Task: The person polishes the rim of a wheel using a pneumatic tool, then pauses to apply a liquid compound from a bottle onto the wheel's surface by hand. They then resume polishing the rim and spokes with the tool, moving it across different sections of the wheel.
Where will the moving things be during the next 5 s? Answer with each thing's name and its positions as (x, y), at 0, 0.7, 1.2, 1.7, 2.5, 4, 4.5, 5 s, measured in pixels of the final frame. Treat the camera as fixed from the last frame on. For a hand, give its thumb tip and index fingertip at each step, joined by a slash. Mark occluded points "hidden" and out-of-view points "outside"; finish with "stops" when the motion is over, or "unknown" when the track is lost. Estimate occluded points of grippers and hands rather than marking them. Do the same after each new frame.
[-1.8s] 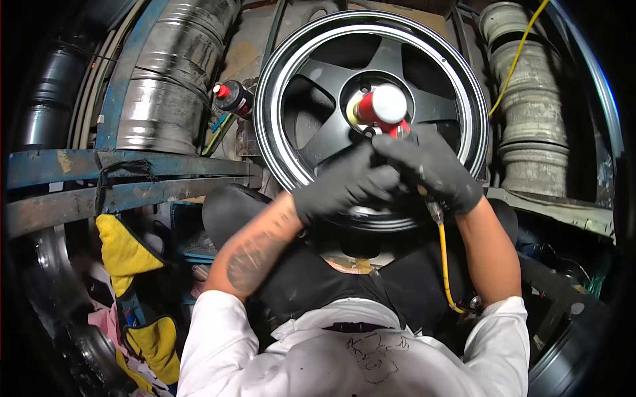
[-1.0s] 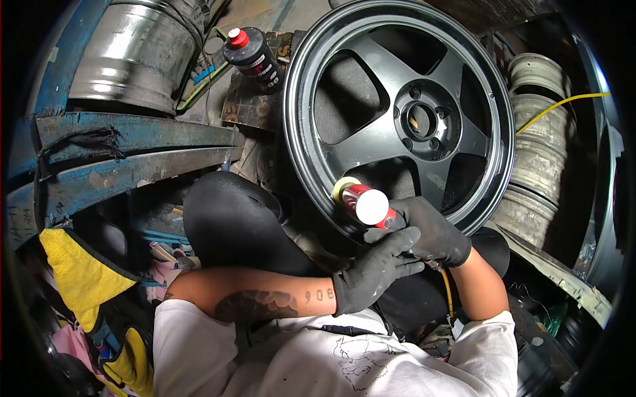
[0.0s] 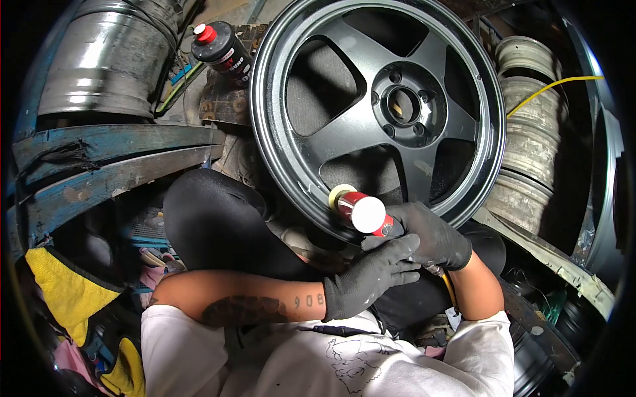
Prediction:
red pneumatic polisher with yellow air hose: (380, 221) (376, 225) (377, 229) (380, 227) (372, 222) (397, 230) (391, 220) (368, 210)
left hand: (410, 239)/(418, 241) (406, 240)/(417, 237) (408, 242)/(418, 237) (407, 254)/(422, 256) (410, 246)/(419, 248) (430, 238)/(433, 253) (431, 220)/(440, 246) (408, 218)/(421, 231)
right hand: (381, 261)/(369, 237) (379, 255)/(377, 229) (386, 257)/(386, 232) (398, 248)/(395, 233) (387, 245)/(381, 227) (412, 254)/(410, 235) (399, 238)/(395, 229) (383, 236)/(374, 220)

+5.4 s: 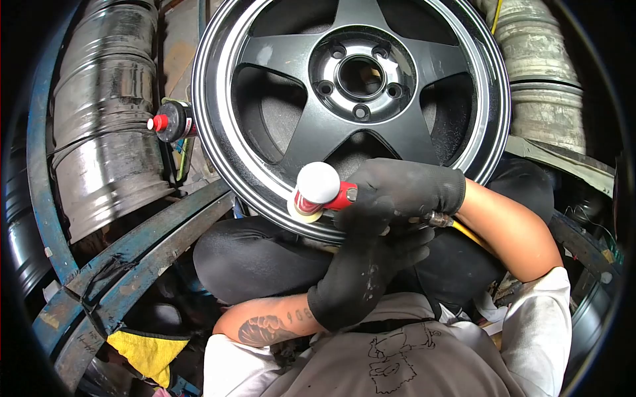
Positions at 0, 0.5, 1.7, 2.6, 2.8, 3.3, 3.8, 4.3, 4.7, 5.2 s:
red pneumatic polisher with yellow air hose: (339, 196) (324, 205) (326, 196) (350, 203) (363, 220) (371, 202) (385, 208) (383, 212) (378, 219) (383, 213)
left hand: (377, 208)/(414, 213) (352, 201)/(400, 196) (374, 211)/(411, 214) (408, 244)/(432, 233) (414, 257)/(440, 245) (424, 258)/(443, 233) (434, 263)/(460, 248) (430, 259)/(452, 238) (426, 258)/(449, 242) (429, 269)/(450, 241)
right hand: (349, 216)/(357, 220) (347, 220)/(348, 212) (335, 224)/(348, 219) (377, 231)/(369, 224) (385, 239)/(374, 227) (398, 234)/(378, 232) (407, 242)/(387, 238) (394, 239)/(390, 227) (396, 249)/(381, 222) (395, 240)/(395, 235)

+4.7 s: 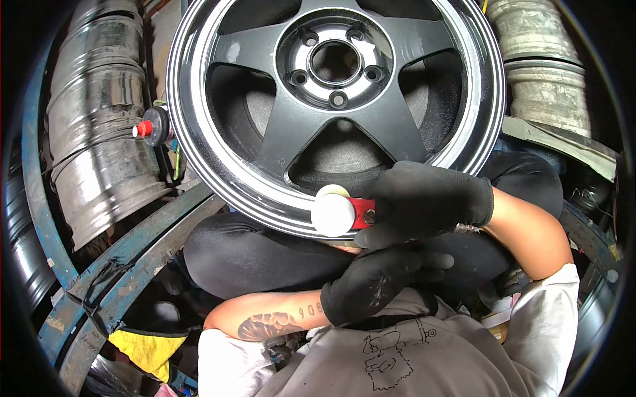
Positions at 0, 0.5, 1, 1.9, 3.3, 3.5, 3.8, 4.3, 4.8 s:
red pneumatic polisher with yellow air hose: (358, 212) (361, 206) (353, 203) (383, 198) (386, 208) (389, 216) (370, 214) (389, 218) (320, 215)
left hand: (409, 255)/(438, 236) (412, 267)/(438, 235) (403, 256)/(432, 232) (428, 270)/(453, 229) (426, 257)/(451, 228) (431, 262)/(453, 239) (420, 262)/(446, 238) (437, 265)/(459, 237) (392, 263)/(407, 230)
right hand: (378, 244)/(362, 215) (373, 236)/(376, 229) (370, 237)/(369, 221) (391, 229)/(408, 228) (406, 230)/(415, 215) (412, 237)/(420, 218) (390, 236)/(396, 215) (406, 238)/(428, 225) (352, 231)/(361, 215)

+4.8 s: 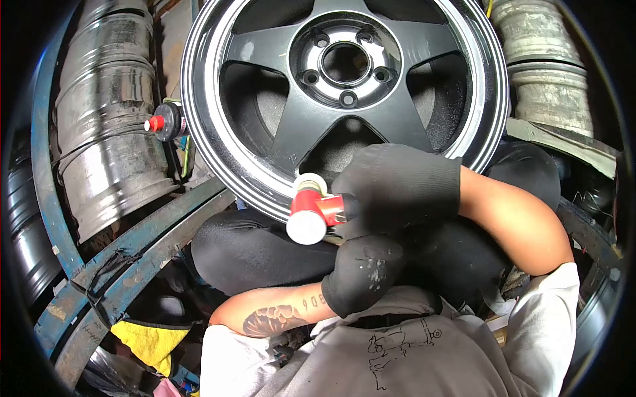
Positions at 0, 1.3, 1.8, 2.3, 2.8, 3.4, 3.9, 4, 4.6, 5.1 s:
red pneumatic polisher with yellow air hose: (329, 209) (352, 209) (350, 210) (349, 208) (359, 209) (363, 210) (373, 217) (369, 218) (347, 217) (372, 209)
left hand: (399, 259)/(413, 226) (420, 244)/(440, 242) (419, 244)/(437, 240) (415, 244)/(434, 237) (421, 253)/(442, 239) (423, 257)/(446, 241) (431, 265)/(451, 245) (429, 266)/(449, 249) (419, 263)/(439, 244) (432, 264)/(451, 229)
right hand: (360, 224)/(369, 210) (350, 242)/(353, 213) (345, 243)/(350, 215) (341, 244)/(348, 214) (352, 245)/(355, 215) (367, 237)/(381, 212) (391, 241)/(391, 218) (385, 242)/(389, 217) (362, 227)/(345, 197) (390, 222)/(400, 205)

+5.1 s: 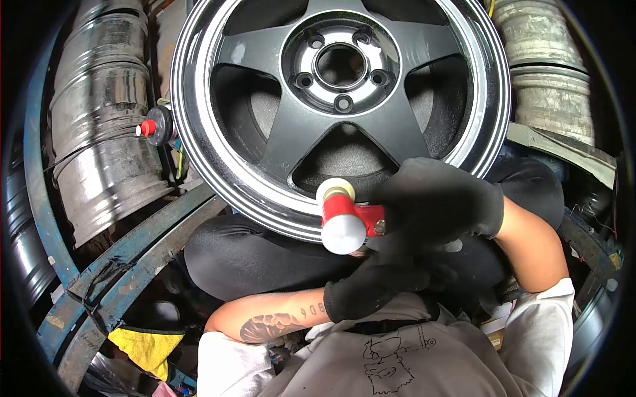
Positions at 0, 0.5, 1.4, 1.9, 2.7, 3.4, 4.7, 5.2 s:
red pneumatic polisher with yellow air hose: (366, 220) (302, 214) (346, 198) (343, 221) (354, 199) (300, 199) (338, 229) (343, 183)
left hand: (427, 277)/(448, 241) (374, 263)/(389, 247) (422, 279)/(433, 229) (417, 275)/(443, 250) (427, 295)/(424, 234) (397, 256)/(411, 236) (408, 268)/(429, 260) (404, 268)/(427, 223)
right hand: (385, 235)/(395, 216) (331, 234)/(346, 217) (365, 229)/(390, 233) (380, 232)/(379, 226) (365, 232)/(386, 234) (314, 226)/(339, 223) (353, 242)/(362, 225) (346, 218)/(367, 211)

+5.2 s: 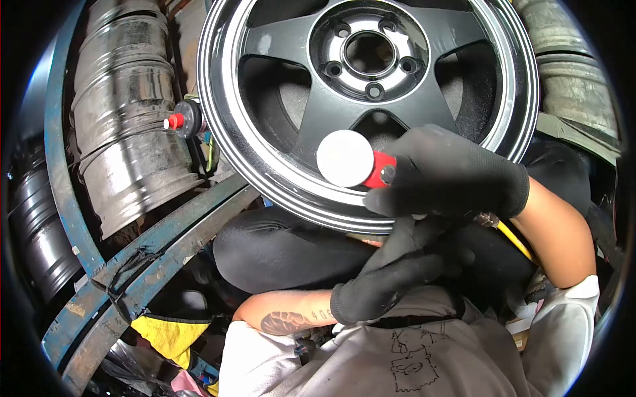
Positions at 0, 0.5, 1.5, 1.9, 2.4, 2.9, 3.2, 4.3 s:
red pneumatic polisher with yellow air hose: (377, 170) (340, 184) (367, 210) (312, 165) (352, 176) (310, 199) (347, 219) (433, 206)
left hand: (438, 259)/(461, 213) (424, 260)/(439, 232) (439, 275)/(456, 255) (414, 254)/(430, 214) (437, 284)/(447, 236) (407, 257)/(429, 236) (426, 280)/(455, 258) (460, 275)/(478, 226)
right hand: (380, 205)/(401, 199) (363, 221)/(373, 215) (373, 234)/(386, 213) (322, 216)/(320, 194) (373, 218)/(348, 215) (340, 223)/(340, 216) (367, 240)/(381, 221) (438, 240)/(435, 233)

